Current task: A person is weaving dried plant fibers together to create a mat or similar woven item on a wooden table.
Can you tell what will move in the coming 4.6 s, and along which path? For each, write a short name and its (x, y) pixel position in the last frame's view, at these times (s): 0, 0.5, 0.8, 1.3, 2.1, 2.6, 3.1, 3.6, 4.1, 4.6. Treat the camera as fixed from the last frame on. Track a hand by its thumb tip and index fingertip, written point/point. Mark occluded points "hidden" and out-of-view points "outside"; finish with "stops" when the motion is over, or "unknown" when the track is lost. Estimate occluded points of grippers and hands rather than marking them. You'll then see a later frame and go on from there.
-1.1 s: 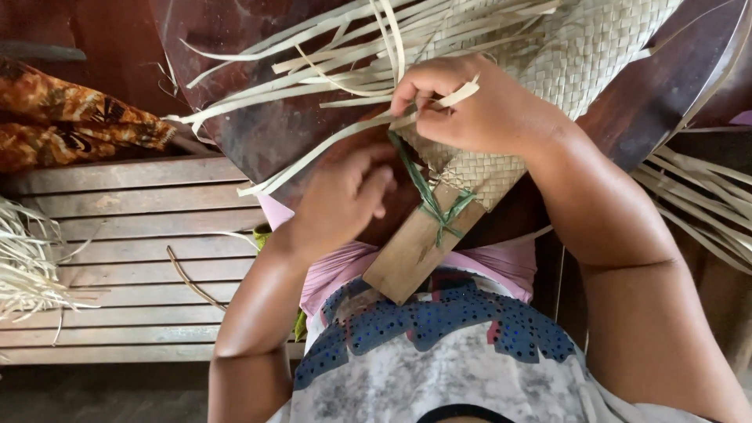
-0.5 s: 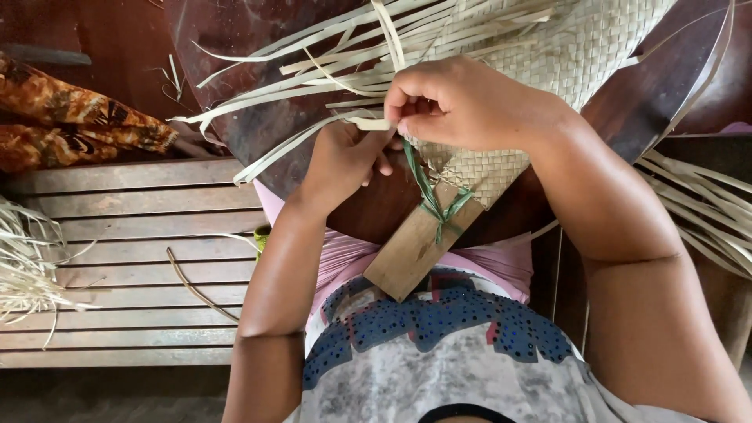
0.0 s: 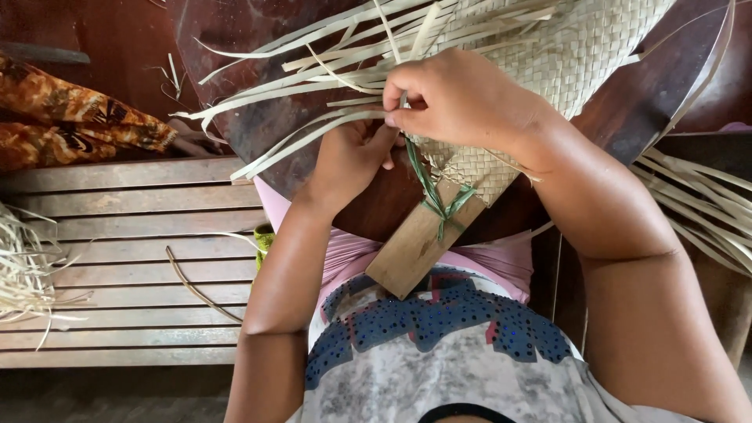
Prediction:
dried pale fiber strip: (421, 41) (438, 89) (448, 116) (463, 157) (447, 149) (468, 153) (436, 165) (360, 76) (360, 52) (371, 47)
left hand: (394, 125)/(401, 144) (390, 129)/(394, 133) (398, 126)/(403, 124) (396, 132)/(406, 122) (390, 128)/(400, 116) (396, 124)/(396, 121) (397, 118)/(393, 124) stops
right hand: (390, 117)/(393, 113) (393, 123)/(387, 117) (409, 106)/(409, 111) (415, 99)/(417, 105) (409, 117)/(410, 115) (423, 129)/(421, 127) (428, 143)/(435, 140) (396, 122)/(401, 118) (395, 116)/(391, 80) (396, 105)/(404, 91)

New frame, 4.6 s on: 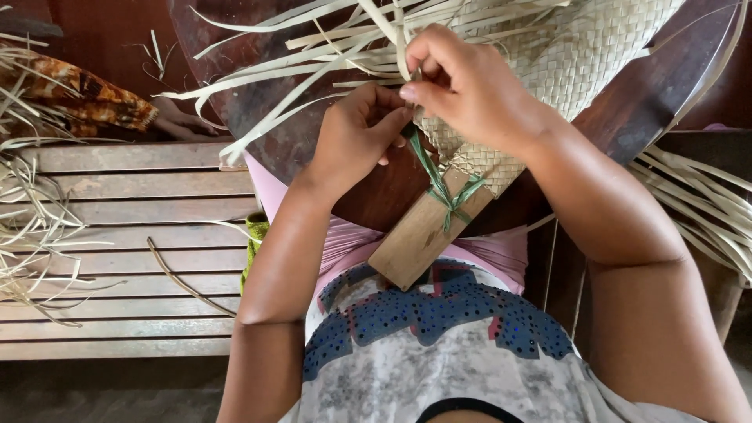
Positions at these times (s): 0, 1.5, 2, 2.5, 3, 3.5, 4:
woven straw mat with loose fiber ends: (541, 65) (541, 62) (547, 61) (521, 132) (514, 44) (561, 45) (555, 46)
dried pale fiber strip: (385, 28) (402, 33) (377, 62) (435, 103) (455, 118) (399, 96) (402, 87)
left hand: (411, 112)/(405, 115) (398, 111)/(399, 127) (409, 112)/(402, 125) (402, 106)/(404, 120) (409, 103)/(406, 123) (421, 106)/(431, 111) (420, 108)/(430, 114)
right hand: (408, 91)/(419, 77) (418, 106)/(419, 97) (426, 110)/(425, 80) (453, 72)/(444, 76) (494, 128)/(497, 133) (415, 112)/(410, 106) (414, 104)/(412, 95)

